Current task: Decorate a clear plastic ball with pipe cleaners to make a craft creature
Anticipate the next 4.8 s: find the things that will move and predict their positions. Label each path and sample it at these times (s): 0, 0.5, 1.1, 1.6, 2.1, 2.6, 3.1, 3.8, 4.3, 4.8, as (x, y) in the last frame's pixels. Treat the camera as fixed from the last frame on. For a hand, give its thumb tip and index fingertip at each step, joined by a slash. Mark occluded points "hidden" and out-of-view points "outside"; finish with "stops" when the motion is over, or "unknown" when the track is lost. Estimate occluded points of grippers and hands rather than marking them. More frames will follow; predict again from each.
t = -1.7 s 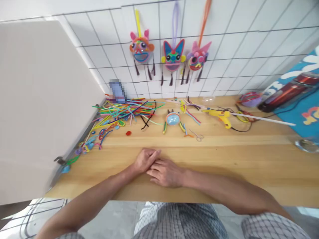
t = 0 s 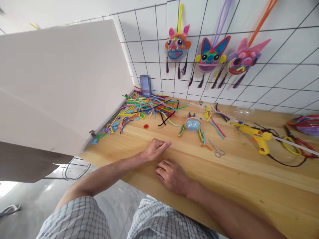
long teal pipe cleaner: hidden hidden hidden hidden hidden hidden (154, 123) (154, 123) (155, 123) (155, 112)
bent teal pipe cleaner: hidden hidden hidden (144, 95) (133, 90) (134, 97) (135, 103) stops
left hand: (170, 141)/(160, 151) (149, 103)/(147, 106) (150, 108)/(150, 109) (142, 96)/(140, 98) (131, 87)/(130, 90) (144, 97)/(145, 97) (155, 108)/(158, 106) (150, 106)/(149, 108) (145, 120)/(147, 120) (145, 117)/(145, 117)

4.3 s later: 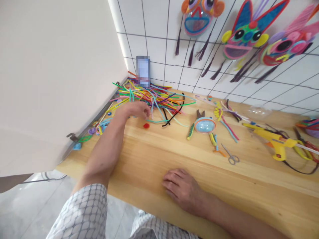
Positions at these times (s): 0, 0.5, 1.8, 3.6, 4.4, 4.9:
long teal pipe cleaner: (157, 121) (158, 109) (200, 140) (184, 166) (200, 173) (190, 167)
left hand: (144, 118)/(147, 118) (145, 115)/(146, 114) (215, 147)/(208, 140) (166, 128)/(153, 112) (231, 190)/(219, 188) (229, 177)/(214, 179)
right hand: (166, 186)/(163, 186) (165, 187)/(162, 186) (201, 171)/(195, 174) (218, 204)/(212, 194) (230, 180)/(226, 176) (227, 164)/(227, 169)

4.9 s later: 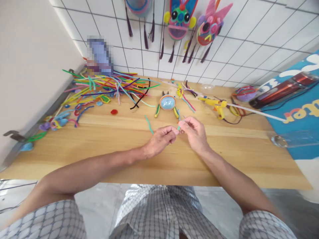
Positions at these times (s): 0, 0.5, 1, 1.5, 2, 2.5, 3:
long teal pipe cleaner: (156, 135) (155, 135) (153, 134) (153, 135) (174, 132) (188, 123) (201, 122)
left hand: (181, 131)/(175, 139) (179, 128)/(175, 135) (178, 129)/(174, 136) (175, 132)/(173, 140) (176, 133)/(176, 139) (174, 129)/(174, 135) (180, 131)/(178, 140)
right hand: (178, 122)/(181, 128) (176, 123)/(179, 130) (175, 124)/(178, 131) (176, 126)/(177, 134) (192, 126)/(186, 130) (213, 115)/(206, 121) (222, 111)/(215, 117)

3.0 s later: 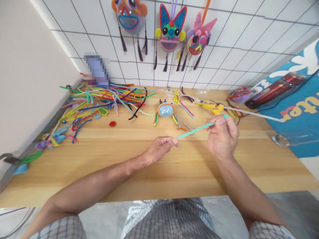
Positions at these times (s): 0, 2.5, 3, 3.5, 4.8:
long teal pipe cleaner: (199, 129) (202, 122) (202, 125) (201, 130) (167, 157)
left hand: (179, 140)/(179, 149) (184, 162)/(172, 163) (184, 171)/(182, 171) (191, 177)/(184, 177) (176, 135)/(176, 147)

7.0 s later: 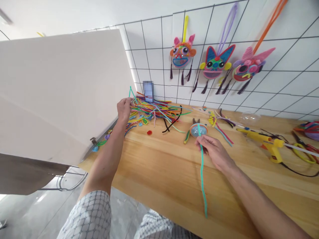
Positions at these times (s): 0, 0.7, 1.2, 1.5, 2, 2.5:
long teal pipe cleaner: (202, 170) (203, 170) (203, 172) (200, 180) (195, 170) (198, 174)
bent teal pipe cleaner: (132, 95) (198, 136) (197, 137) (189, 144) (191, 146) (193, 148)
light blue pipe cleaner: (160, 111) (160, 111) (160, 111) (163, 115) (180, 133) (184, 131)
left hand: (134, 98)/(139, 102) (187, 138)/(188, 144) (170, 121)/(169, 128) (166, 114)/(165, 116) (185, 139)/(184, 141) (188, 143)/(184, 141)
right hand: (196, 136)/(196, 145) (197, 136)/(194, 140) (194, 138)/(194, 144) (186, 144)/(187, 150) (188, 140)/(189, 146) (189, 142)/(190, 148)

